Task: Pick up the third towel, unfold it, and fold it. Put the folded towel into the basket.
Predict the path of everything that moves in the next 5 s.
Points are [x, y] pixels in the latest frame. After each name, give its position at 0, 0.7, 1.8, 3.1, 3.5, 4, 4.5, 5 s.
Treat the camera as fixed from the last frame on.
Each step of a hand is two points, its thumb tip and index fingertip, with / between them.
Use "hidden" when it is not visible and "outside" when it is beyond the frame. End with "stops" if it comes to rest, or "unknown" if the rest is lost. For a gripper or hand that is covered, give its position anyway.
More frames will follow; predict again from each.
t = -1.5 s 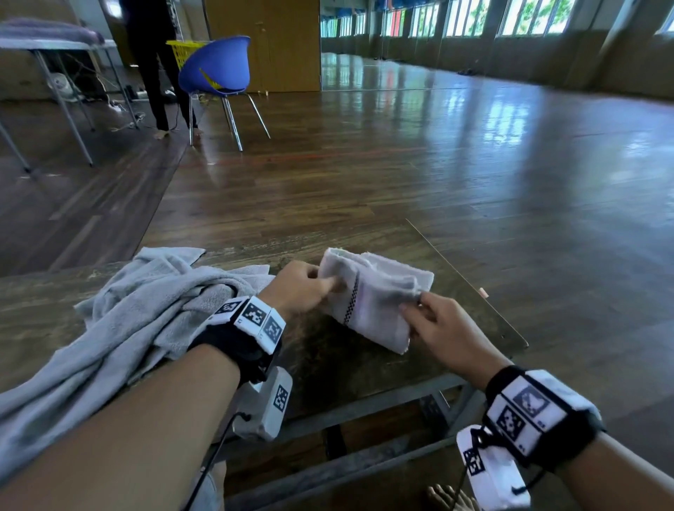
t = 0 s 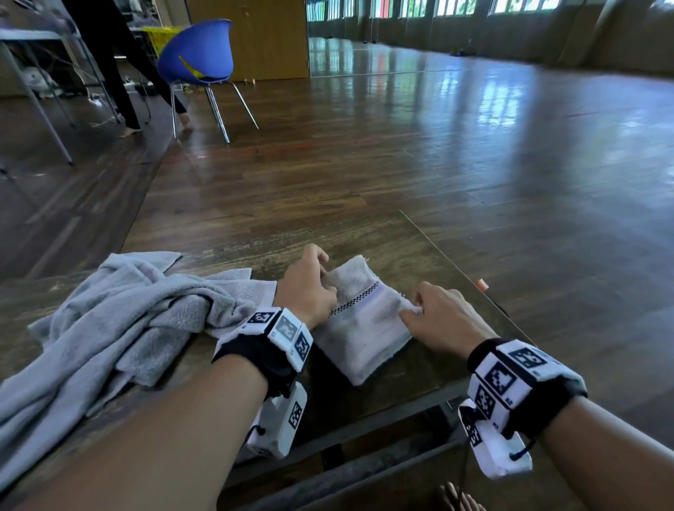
white towel with checkered stripe: [360, 319] [346, 300] [350, 299] [374, 324] [377, 336] [366, 349] [359, 386] [202, 364]
left hand: [332, 288]/[327, 263] [398, 347]/[390, 326] [410, 333]/[406, 334] [385, 338]/[356, 292] [367, 329]/[345, 293] [337, 336]/[314, 309] [323, 371]/[307, 361] [178, 327]/[145, 333]
right hand: [405, 311]/[417, 315] [417, 333]/[411, 331] [414, 310]/[421, 339] [375, 318]/[400, 287] [392, 325]/[412, 295] [390, 341]/[414, 306] [379, 376]/[395, 328] [248, 295]/[287, 298]

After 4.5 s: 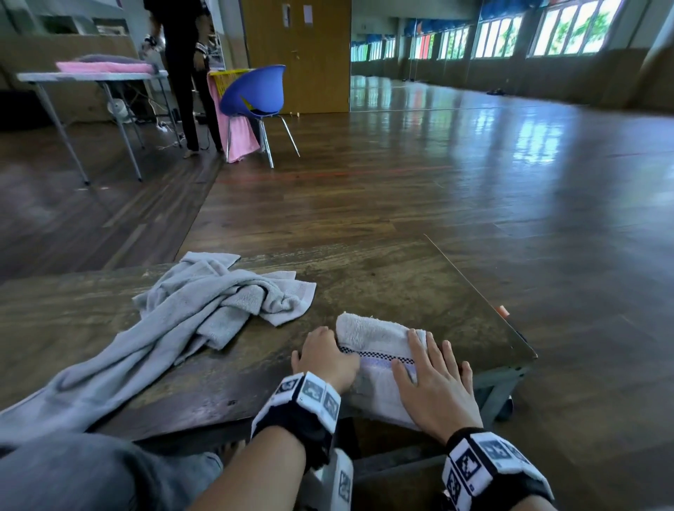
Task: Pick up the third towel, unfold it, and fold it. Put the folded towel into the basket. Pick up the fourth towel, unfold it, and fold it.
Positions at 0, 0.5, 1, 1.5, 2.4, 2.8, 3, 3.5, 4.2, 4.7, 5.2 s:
white towel with checkered stripe: [379, 365] [276, 318] outside outside outside outside outside hidden hidden hidden hidden
white towel with checkered stripe: [158, 335] [158, 335] [158, 335] [158, 335] [158, 335] [158, 335] [158, 335] [158, 335] [211, 291] [334, 266] [358, 232]
left hand: [351, 351]/[338, 345] [268, 288]/[251, 288] outside outside outside outside outside [60, 326]/[43, 347] [181, 227]/[177, 243] [325, 210]/[313, 200] [330, 185]/[326, 170]
right hand: [396, 359]/[412, 324] [304, 280]/[327, 290] outside outside outside outside outside [112, 248]/[119, 263] [234, 291]/[248, 267] [328, 236]/[323, 241] [338, 215]/[387, 169]

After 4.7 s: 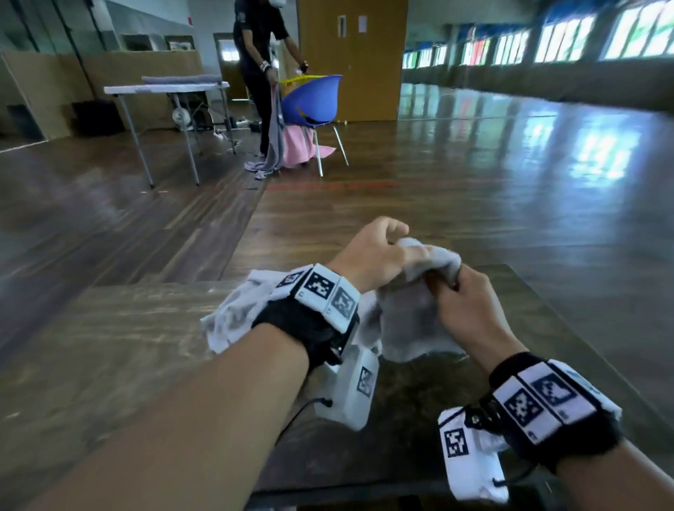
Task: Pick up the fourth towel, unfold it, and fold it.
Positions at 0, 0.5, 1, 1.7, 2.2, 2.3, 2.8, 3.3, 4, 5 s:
white towel with checkered stripe: [413, 300] [457, 264] [453, 323] [425, 319] [438, 337] [435, 333] [419, 328] [409, 334] [415, 369] [432, 247]
left hand: [431, 248]/[410, 232] [436, 217]/[430, 199] [424, 276]/[437, 258] [373, 277]/[368, 295] [418, 323]/[415, 317] [385, 310]/[392, 309] [354, 280]/[352, 307] [355, 292]/[343, 311] [413, 359]/[385, 364] [370, 218]/[373, 215]
right hand: [426, 275]/[420, 281] [463, 261]/[516, 203] [468, 283]/[476, 276] [471, 296]/[470, 312] [442, 311]/[445, 315] [468, 306]/[465, 309] [482, 315]/[487, 334] [464, 310]/[451, 311] [433, 362]/[432, 360] [503, 221]/[504, 216]

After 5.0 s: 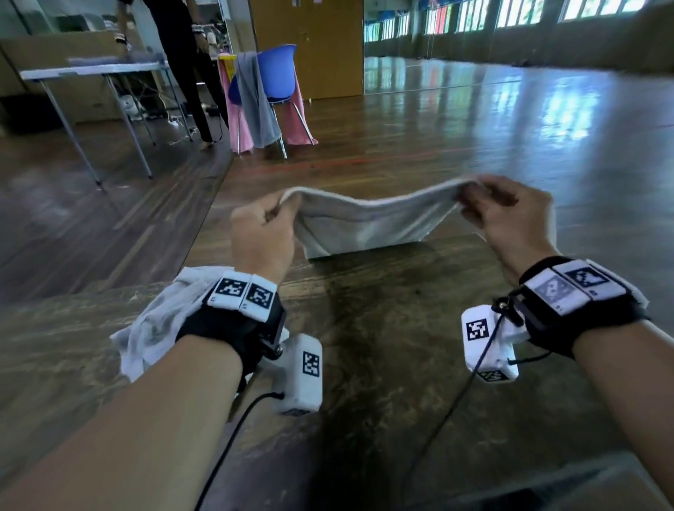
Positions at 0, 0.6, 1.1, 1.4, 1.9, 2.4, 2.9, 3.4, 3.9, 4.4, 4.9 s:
white towel with checkered stripe: [374, 221] [381, 216] [381, 274] [379, 279] [377, 251] [364, 260] [381, 238] [360, 225] [364, 252] [432, 281] [488, 481]
left hand: [297, 191]/[302, 188] [307, 216]/[307, 239] [281, 274]/[299, 277] [355, 333]/[351, 315] [289, 248]/[294, 246] [362, 301]/[328, 250] [327, 264]/[324, 263] [284, 213]/[281, 215] [306, 269]/[296, 263] [308, 261]/[259, 295] [312, 443]/[304, 470]
right hand: [463, 182]/[463, 175] [467, 186]/[469, 185] [480, 234]/[476, 235] [447, 251]/[448, 254] [452, 249]/[452, 247] [409, 231]/[404, 232] [420, 202]/[419, 207] [430, 209]/[432, 212] [440, 210]/[447, 218] [573, 260]/[602, 276] outside

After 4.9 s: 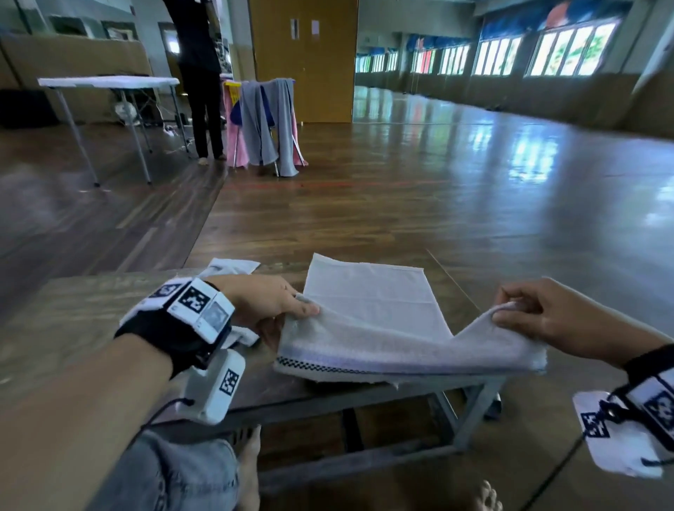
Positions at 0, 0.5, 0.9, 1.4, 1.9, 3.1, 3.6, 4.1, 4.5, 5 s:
white towel with checkered stripe: [384, 327] [376, 345] [364, 352] [368, 344] [372, 353] [377, 348] [379, 350] [380, 348] [379, 345] [382, 343]
left hand: [319, 315]/[313, 332] [318, 284]/[305, 296] [315, 261]/[305, 264] [391, 282]/[388, 273] [393, 288]/[387, 285] [400, 279]/[394, 279] [401, 278]/[398, 279] [410, 280]/[398, 282] [386, 298]/[381, 296] [331, 292]/[331, 290]
right hand: [487, 319]/[499, 326] [451, 298]/[456, 308] [418, 296]/[423, 290] [397, 274]/[404, 271] [403, 288]/[388, 285] [405, 286]/[405, 279] [406, 288]/[405, 286] [405, 280]/[406, 281] [423, 273]/[421, 275] [462, 274]/[464, 279]

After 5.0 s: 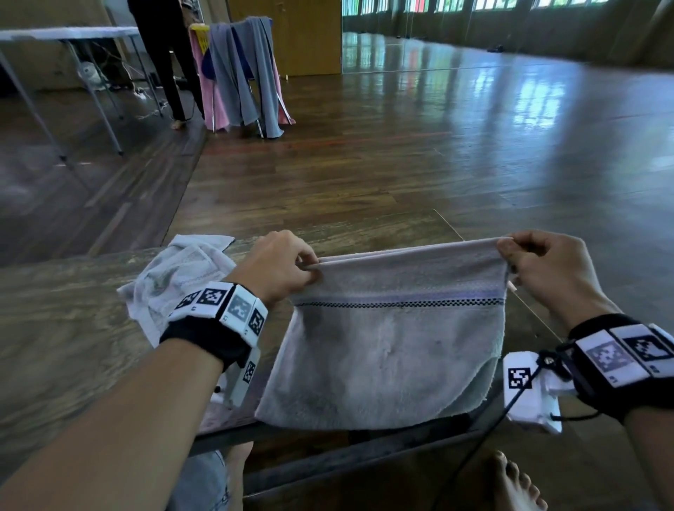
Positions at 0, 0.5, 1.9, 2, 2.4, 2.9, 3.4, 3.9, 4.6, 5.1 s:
white towel with checkered stripe: [390, 337] [374, 341] [382, 333] [382, 327] [379, 327] [383, 255] [386, 282] [386, 282] [384, 312] [382, 312]
left hand: [320, 273]/[319, 271] [300, 279]/[288, 257] [292, 302]/[284, 306] [294, 292]/[285, 296] [298, 297]/[291, 297] [289, 231]/[292, 225] [308, 298]/[287, 305] [293, 291]/[284, 292] [385, 322]/[376, 297] [385, 327]/[374, 286]
right hand: [496, 240]/[499, 247] [477, 248]/[479, 258] [464, 290]/[471, 299] [459, 284]/[466, 291] [447, 291]/[448, 278] [480, 233]/[484, 228] [480, 302]/[482, 306] [478, 297]/[484, 304] [390, 319]/[386, 299] [384, 330]/[378, 288]

